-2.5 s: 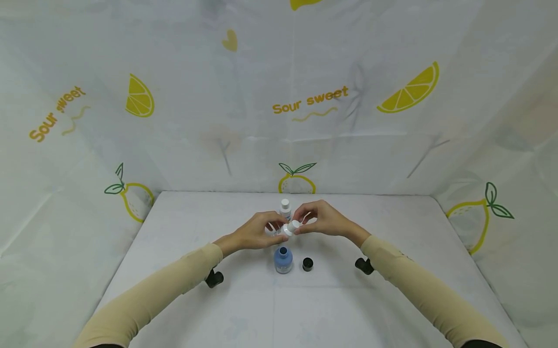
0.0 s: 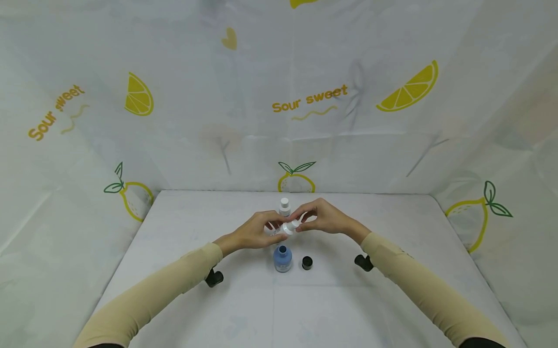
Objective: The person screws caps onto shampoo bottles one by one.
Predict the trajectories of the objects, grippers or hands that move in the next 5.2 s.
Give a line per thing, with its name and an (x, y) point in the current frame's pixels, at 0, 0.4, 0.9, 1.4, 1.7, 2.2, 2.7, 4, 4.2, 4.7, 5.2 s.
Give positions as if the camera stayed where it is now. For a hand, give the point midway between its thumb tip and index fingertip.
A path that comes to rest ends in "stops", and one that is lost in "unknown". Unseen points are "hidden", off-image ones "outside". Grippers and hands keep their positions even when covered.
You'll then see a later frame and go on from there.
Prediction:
white bottle cap: (296, 224) (295, 223) (294, 222) (294, 221) (293, 220) (292, 220) (293, 220) (284, 225) stops
left hand: (295, 231) (294, 231) (294, 230) (294, 229) (294, 229) (294, 229) (294, 230) (291, 234) (291, 234) (279, 244) (288, 258)
right hand: (299, 228) (298, 228) (298, 226) (298, 225) (298, 225) (298, 225) (298, 225) (314, 228) (315, 231) (316, 238) (316, 251)

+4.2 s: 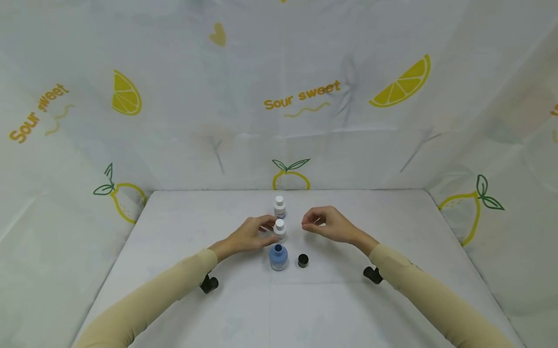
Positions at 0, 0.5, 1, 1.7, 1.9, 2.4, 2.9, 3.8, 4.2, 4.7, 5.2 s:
black bottle cap: (303, 260) (303, 260) (303, 260) (303, 260) (303, 260) (303, 260) (303, 256) (295, 248) (295, 248) (291, 248) (288, 251)
left hand: (286, 232) (274, 243) (283, 257) (285, 256) (285, 257) (284, 256) (284, 257) (285, 260) stops
right hand: (310, 229) (311, 236) (311, 249) (312, 255) (312, 258) (309, 261) (309, 258) (300, 252) (299, 251) (294, 253) (290, 256)

